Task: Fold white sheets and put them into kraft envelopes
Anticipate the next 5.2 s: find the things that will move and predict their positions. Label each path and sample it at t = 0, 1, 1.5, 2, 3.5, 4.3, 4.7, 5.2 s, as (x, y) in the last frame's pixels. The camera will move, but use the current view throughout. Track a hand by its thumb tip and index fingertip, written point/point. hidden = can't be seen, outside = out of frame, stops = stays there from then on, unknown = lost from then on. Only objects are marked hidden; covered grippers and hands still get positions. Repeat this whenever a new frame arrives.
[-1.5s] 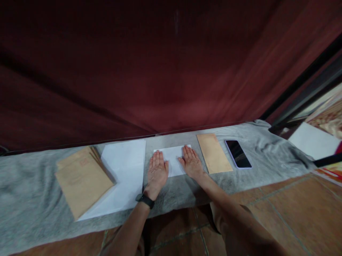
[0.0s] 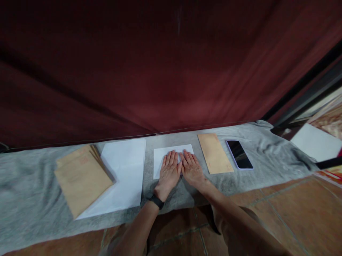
left hand: (179, 164)/(177, 153) (166, 161)/(160, 152) (164, 162)/(159, 153) (163, 164)/(159, 153) (177, 164)/(177, 154) (168, 162)/(165, 152) (163, 163)/(159, 153) (159, 160)/(154, 151)
right hand: (181, 165)/(180, 154) (186, 161)/(188, 151) (170, 164)/(169, 155) (175, 157)/(177, 147) (181, 160)/(182, 150) (178, 161)/(178, 150) (182, 160)/(185, 149) (184, 160)/(188, 149)

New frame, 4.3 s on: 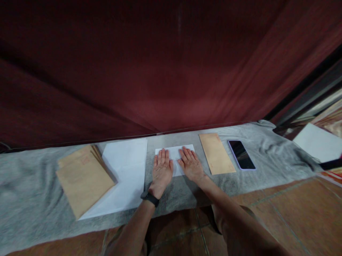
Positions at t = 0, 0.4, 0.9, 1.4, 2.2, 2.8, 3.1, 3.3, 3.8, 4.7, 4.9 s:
folded white paper sheet: (176, 161) (176, 161) (176, 161) (170, 152) (175, 154) (176, 158) (177, 163) (178, 163) (178, 159) (177, 155) (176, 155)
left hand: (170, 162)/(167, 152) (165, 163)/(160, 154) (161, 160)/(156, 151) (161, 160)/(159, 156) (159, 159)/(156, 155) (161, 168)/(163, 160) (168, 178)/(171, 171) (170, 189)/(175, 173) (170, 173)/(170, 172) (166, 160)/(165, 165) (166, 159)/(165, 163)
right hand: (179, 161)/(180, 150) (184, 160)/(187, 149) (186, 160)/(190, 149) (187, 157)/(185, 146) (187, 163)/(175, 157) (185, 171)/(179, 161) (192, 170)/(182, 167) (192, 172)/(184, 169) (191, 167)/(191, 170) (190, 158)/(190, 160) (190, 157)/(190, 158)

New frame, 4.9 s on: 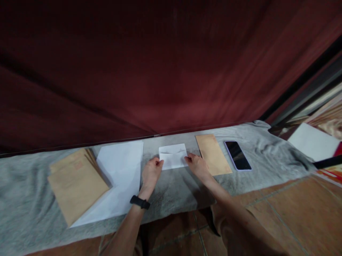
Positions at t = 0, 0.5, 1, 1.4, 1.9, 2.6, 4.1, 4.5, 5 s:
folded white paper sheet: (173, 157) (172, 159) (172, 160) (172, 160) (172, 160) (172, 160) (172, 165) (174, 154) (172, 162)
left hand: (163, 162)/(162, 166) (162, 164)/(161, 169) (161, 166)/(161, 171) (160, 165)/(160, 168) (160, 164)/(160, 165) (161, 163)/(161, 168) (169, 182)/(172, 170) (168, 164)/(168, 158) (166, 162)/(166, 159)
right hand: (186, 158)/(187, 160) (186, 157)/(187, 159) (185, 156)/(186, 159) (185, 155)/(187, 156) (186, 156)/(186, 156) (187, 157)/(187, 157) (186, 167)/(186, 168) (189, 152)/(190, 156) (191, 150)/(189, 147)

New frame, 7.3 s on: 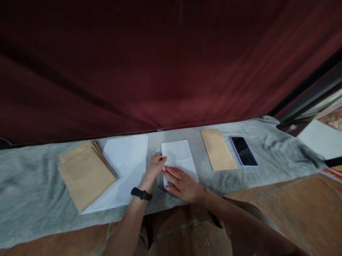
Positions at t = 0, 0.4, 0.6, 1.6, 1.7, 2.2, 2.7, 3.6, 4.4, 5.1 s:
folded white paper sheet: (178, 161) (178, 153) (186, 148) (179, 162) (178, 160) (177, 156) (176, 154) (177, 153) (178, 157) (177, 158)
left hand: (169, 158)/(167, 162) (168, 150)/(166, 153) (164, 149)/(166, 149) (170, 182)/(173, 179) (170, 176)/(172, 176) (166, 161)/(164, 167) (166, 158)/(165, 164) (166, 157)/(165, 162) (166, 160)/(166, 165) (165, 162)/(165, 166)
right hand: (168, 186)/(163, 172) (194, 145)/(193, 143) (197, 144)/(197, 143) (196, 171)/(188, 172) (194, 170)/(190, 171) (192, 159)/(193, 165) (188, 154)/(189, 158) (191, 154)/(191, 158) (192, 156)/(192, 161) (191, 156)/(192, 158)

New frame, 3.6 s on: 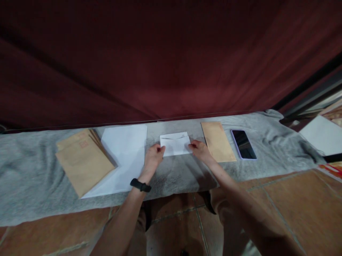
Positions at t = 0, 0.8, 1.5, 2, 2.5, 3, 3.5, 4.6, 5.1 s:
left hand: (164, 148)/(164, 153) (164, 151)/(164, 155) (164, 153)/(163, 157) (163, 151)/(162, 154) (163, 151)/(162, 154) (163, 151)/(162, 153) (162, 151)/(160, 148) (173, 152)/(172, 141) (170, 151)/(167, 141)
right hand: (190, 146)/(190, 150) (191, 148)/(191, 153) (190, 148)/(190, 149) (189, 147)/(191, 147) (188, 148)/(186, 142) (177, 154)/(175, 145) (178, 153)/(178, 143) (172, 149)/(172, 140) (178, 150)/(179, 139)

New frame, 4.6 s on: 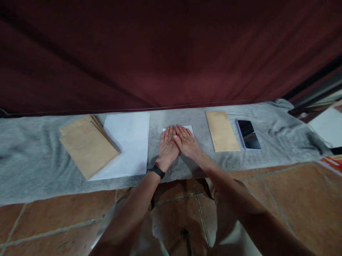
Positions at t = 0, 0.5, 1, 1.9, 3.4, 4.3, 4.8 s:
left hand: (176, 141)/(175, 129) (173, 140)/(170, 129) (167, 139)/(161, 129) (177, 145)/(173, 133) (168, 133)/(164, 125) (170, 142)/(170, 129) (170, 136)/(168, 125)
right hand: (175, 137)/(175, 129) (180, 139)/(182, 128) (188, 138)/(190, 128) (184, 144)/(184, 132) (182, 146)/(181, 135) (192, 135)/(191, 125) (177, 147)/(176, 136)

